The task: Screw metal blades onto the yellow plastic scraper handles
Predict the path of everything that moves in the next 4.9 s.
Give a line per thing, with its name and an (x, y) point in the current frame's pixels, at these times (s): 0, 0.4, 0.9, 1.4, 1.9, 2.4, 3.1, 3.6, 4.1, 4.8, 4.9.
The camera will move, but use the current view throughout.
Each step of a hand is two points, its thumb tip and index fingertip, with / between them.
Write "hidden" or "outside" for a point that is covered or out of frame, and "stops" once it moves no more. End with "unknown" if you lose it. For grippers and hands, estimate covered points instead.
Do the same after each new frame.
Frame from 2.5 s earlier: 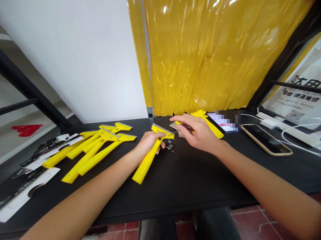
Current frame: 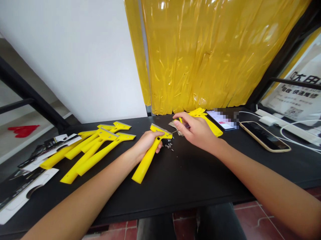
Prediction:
yellow plastic scraper handle: (150, 153) (150, 153) (150, 153) (147, 149) (150, 127) (149, 137) (149, 138) (149, 138) (149, 130) (154, 152) (156, 153)
small screwdriver: (182, 127) (182, 127) (182, 126) (181, 124) (182, 116) (182, 121) (182, 122) (181, 122) (192, 110) (181, 124) (183, 125)
metal scraper blade: (162, 129) (162, 128) (162, 128) (161, 125) (160, 121) (171, 139) (173, 141) (173, 140) (163, 119) (170, 126) (171, 127)
small yellow clamp plate: hidden hidden hidden hidden (156, 125) (167, 139) (169, 141) (169, 140) (161, 124) hidden hidden
left hand: (165, 133)/(166, 136) (166, 133)/(166, 136) (166, 133)/(167, 137) (166, 131)/(162, 135) (158, 132)/(158, 133) (159, 137)/(165, 137) (162, 137)/(164, 139) (163, 137)/(164, 139) (161, 124)/(159, 133) (171, 133)/(169, 130) (172, 133)/(169, 130)
right hand: (178, 123)/(173, 118) (177, 124)/(174, 117) (177, 123)/(173, 118) (177, 124)/(173, 118) (182, 113)/(184, 113) (180, 114)/(182, 119) (179, 116)/(180, 121) (179, 118)/(180, 122) (195, 110)/(192, 110) (182, 123)/(183, 125) (180, 124)/(181, 124)

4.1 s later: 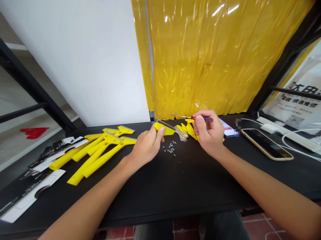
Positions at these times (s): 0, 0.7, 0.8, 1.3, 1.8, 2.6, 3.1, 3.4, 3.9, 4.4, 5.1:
yellow plastic scraper handle: (153, 135) (158, 157) (159, 158) (161, 160) (161, 157) (164, 162) stops
small screwdriver: (195, 118) (185, 130) (186, 131) (186, 135) (186, 134) stops
metal scraper blade: (167, 125) (173, 132) (174, 133) (181, 143) (181, 143) (180, 139) stops
left hand: (165, 130)/(162, 138) (174, 139)/(172, 136) (175, 139)/(172, 136) (179, 146)/(180, 145) (177, 145)/(180, 147) (179, 144)/(178, 139) (179, 144)/(177, 140) stops
right hand: (198, 118)/(194, 118) (185, 130)/(186, 131) (183, 131)/(184, 131) (181, 137)/(179, 135) (181, 131)/(182, 131) (184, 130)/(180, 123) (184, 132)/(180, 129) (181, 132)/(178, 132) (182, 130)/(178, 126) (183, 129)/(179, 123) (182, 128)/(182, 129)

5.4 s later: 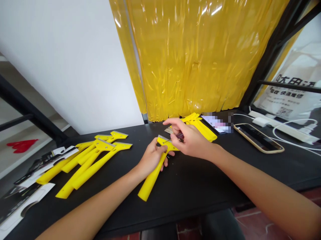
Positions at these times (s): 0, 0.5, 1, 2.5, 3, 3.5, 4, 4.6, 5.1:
yellow plastic scraper handle: (157, 167) (158, 168) (157, 169) (141, 137) (145, 143) (147, 146) stops
small screwdriver: (176, 137) (178, 132) (178, 134) (175, 131) (175, 131) (171, 129) (171, 131) (172, 131) (178, 124)
metal scraper blade: (168, 140) (172, 141) (171, 141) (158, 127) (168, 139) (171, 143) (171, 145) (172, 145) (172, 148)
small yellow clamp plate: hidden hidden hidden (155, 129) (164, 139) (166, 143) (168, 145) (169, 144) (173, 138)
left hand: (171, 146)/(167, 144) (171, 150)/(168, 144) (170, 148)/(167, 144) (151, 135)/(156, 128) (157, 143)/(165, 140) (161, 147)/(166, 144) (162, 149)/(163, 147) (163, 150)/(163, 147) (162, 149)/(163, 144)
right hand: (174, 137)/(165, 126) (175, 131)/(170, 125) (175, 132)/(168, 125) (177, 133)/(175, 138) (168, 149)/(166, 124) (167, 159)/(166, 131) (169, 159)/(165, 132) (169, 159)/(166, 131) (174, 145)/(172, 125)

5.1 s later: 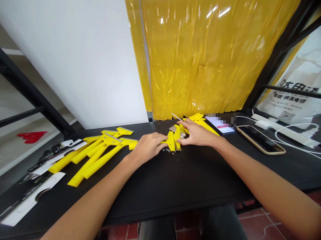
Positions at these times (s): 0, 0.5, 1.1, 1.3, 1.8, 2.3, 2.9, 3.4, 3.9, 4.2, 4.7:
yellow plastic scraper handle: (153, 143) (153, 144) (154, 145) (154, 145) (153, 145) (153, 145) (153, 144) (159, 136) (172, 121) (203, 130) (205, 129)
small screwdriver: (183, 122) hidden hidden hidden hidden hidden hidden (171, 128) (185, 118) hidden hidden
small yellow clamp plate: (177, 135) (179, 140) (180, 134) (179, 136) (179, 135) (182, 137) (190, 135) stops
left hand: (167, 144)/(168, 140) (167, 145)/(168, 142) (168, 146)/(169, 143) (168, 146)/(169, 143) (167, 146)/(168, 144) (167, 145)/(168, 143) (166, 144)/(168, 141) (157, 122)/(156, 118) (154, 124)/(153, 125) (157, 127)/(156, 127) (160, 128)/(159, 130)
right hand: (179, 142)/(176, 123) (177, 141)/(187, 144) (181, 139)/(186, 141) (182, 140)/(186, 138) (186, 139)/(186, 139) (186, 140)/(185, 138) (189, 126)/(190, 127) (167, 137)/(167, 136) (178, 129)/(182, 128) (200, 122)/(207, 124) (203, 125)/(210, 126)

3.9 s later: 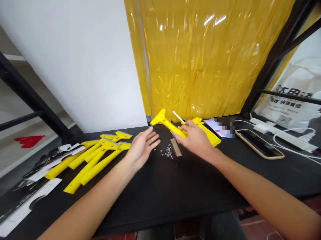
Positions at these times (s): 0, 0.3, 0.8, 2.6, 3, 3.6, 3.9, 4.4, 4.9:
yellow plastic scraper handle: (171, 126) (202, 135) (204, 134) (204, 133) (209, 134) stops
small screwdriver: (184, 122) hidden hidden (207, 114) (207, 110) (190, 113) (187, 116) (181, 128) (182, 126)
yellow scraper with blade: (106, 160) (106, 160) (106, 160) (106, 160) (106, 160) (117, 166) (116, 163) (148, 149) (148, 145)
yellow scraper with blade: (93, 162) (93, 162) (93, 162) (93, 162) (93, 162) (93, 162) (75, 182) (90, 172) (90, 172)
left hand: (153, 129)/(152, 129) (157, 131)/(155, 132) (159, 133)/(158, 134) unknown
right hand: (177, 133)/(181, 132) (199, 126)/(206, 128) (202, 129)/(209, 130) (201, 120)/(203, 120) (207, 113)/(203, 104) (194, 118)/(188, 115) (190, 120)/(186, 118) (181, 127)/(179, 128) (183, 126)/(181, 127)

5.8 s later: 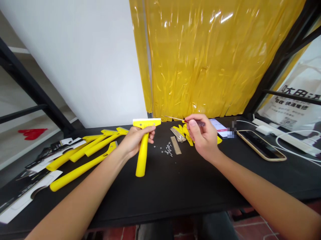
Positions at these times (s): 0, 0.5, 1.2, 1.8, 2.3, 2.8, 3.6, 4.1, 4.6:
small screwdriver: (185, 120) (177, 129) (177, 130) (176, 136) (173, 140) (175, 138) (172, 142) (173, 139) (175, 138)
yellow scraper with blade: (144, 143) (144, 147) (144, 150) (145, 155) (146, 157) (147, 156) (142, 154) (144, 154) (146, 155)
left hand: (156, 128)/(154, 131) (157, 131)/(158, 138) (158, 132)/(159, 140) (160, 137)/(160, 146) (160, 141)/(150, 146) (159, 139)/(157, 145) (158, 140)/(159, 146) (160, 137)/(161, 144) (161, 133)/(161, 146)
right hand: (191, 123)/(185, 121) (179, 131)/(175, 131) (178, 133)/(175, 132) (175, 133)/(172, 132) (173, 140)/(167, 135) (174, 138)/(169, 131) (173, 144)/(165, 137) (171, 140)/(167, 133) (173, 136)/(171, 132)

